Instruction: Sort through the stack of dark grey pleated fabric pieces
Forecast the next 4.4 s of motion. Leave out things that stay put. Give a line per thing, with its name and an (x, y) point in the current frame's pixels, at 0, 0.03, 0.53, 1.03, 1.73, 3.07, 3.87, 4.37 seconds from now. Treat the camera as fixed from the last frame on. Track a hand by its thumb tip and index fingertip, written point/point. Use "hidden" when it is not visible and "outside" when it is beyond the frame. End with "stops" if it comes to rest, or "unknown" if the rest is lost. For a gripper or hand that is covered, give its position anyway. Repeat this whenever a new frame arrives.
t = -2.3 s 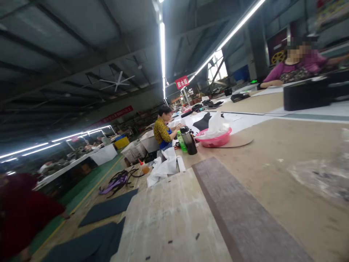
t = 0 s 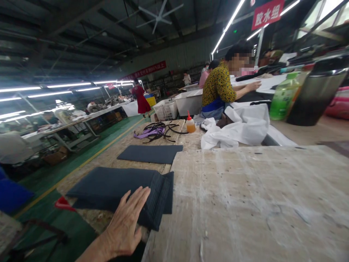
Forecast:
stack of dark grey fabric pieces: (120, 191) (120, 191) (118, 188) (115, 187) (114, 185) (114, 183) (119, 185) (119, 185)
left hand: (134, 226)/(150, 192) (134, 226)/(151, 192) (139, 217)/(150, 191) (138, 206)/(140, 184) (135, 185)/(128, 176) (138, 190)/(133, 180) (143, 203)/(143, 186) (149, 200)/(146, 185)

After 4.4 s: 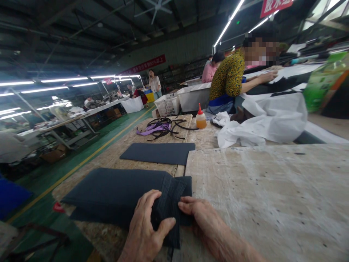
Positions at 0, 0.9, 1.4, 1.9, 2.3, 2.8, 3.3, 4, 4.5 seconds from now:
left hand: (166, 215)/(159, 194) (166, 209)/(163, 191) (166, 211)/(163, 192) (166, 210)/(163, 191) (165, 210)/(162, 191) (166, 210)/(163, 192) (164, 209)/(163, 192) (163, 209)/(162, 191) (163, 211)/(163, 188)
right hand: (180, 204)/(177, 197) (182, 213)/(179, 206) (181, 211)/(179, 206) (181, 211)/(179, 207) (180, 210)/(177, 206) (180, 211)/(180, 208) stops

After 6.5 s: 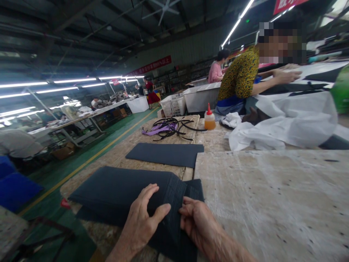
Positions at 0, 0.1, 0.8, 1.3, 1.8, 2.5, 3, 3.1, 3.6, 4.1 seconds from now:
left hand: (162, 204)/(157, 187) (164, 205)/(158, 188) (163, 203)/(162, 188) (161, 202)/(161, 189) (158, 221)/(161, 192) (159, 211)/(162, 192) stops
right hand: (181, 212)/(183, 203) (180, 212)/(184, 204) (178, 214)/(182, 206) (177, 216)/(177, 207) (175, 215)/(177, 207) (172, 210)/(178, 196) (177, 214)/(176, 215) (178, 216)/(173, 218) (179, 217)/(176, 211) (180, 218)/(177, 212)

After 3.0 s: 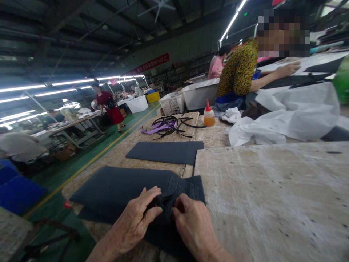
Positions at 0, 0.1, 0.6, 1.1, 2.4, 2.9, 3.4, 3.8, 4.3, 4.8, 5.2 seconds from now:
right hand: (178, 211)/(177, 212) (179, 214)/(174, 216) (180, 215)/(177, 209) (181, 216)/(178, 209) (178, 218)/(181, 215) (179, 219)/(178, 218) (178, 216)/(170, 218) (176, 210)/(172, 216) (176, 210)/(172, 217) (177, 212)/(175, 217) (178, 213)/(173, 203)

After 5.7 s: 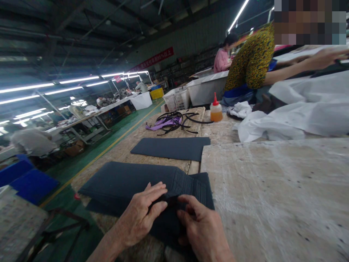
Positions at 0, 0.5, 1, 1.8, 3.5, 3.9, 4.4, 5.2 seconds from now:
left hand: (166, 203)/(170, 191) (165, 203)/(170, 190) (166, 202)/(170, 189) (165, 202)/(170, 191) (161, 196)/(166, 189) (165, 209)/(167, 192) stops
right hand: (184, 211)/(175, 201) (183, 213)/(175, 210) stops

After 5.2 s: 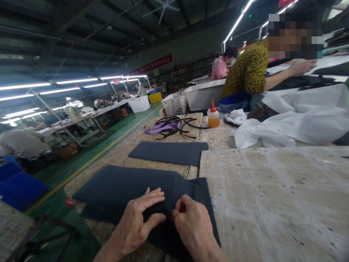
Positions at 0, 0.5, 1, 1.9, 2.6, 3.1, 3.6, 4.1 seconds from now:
right hand: (178, 214)/(177, 212) (179, 204)/(172, 213) (180, 207)/(173, 213) (177, 213)/(172, 216) (179, 202)/(176, 215) (178, 212)/(178, 210) (176, 205)/(172, 215) (177, 201)/(175, 214)

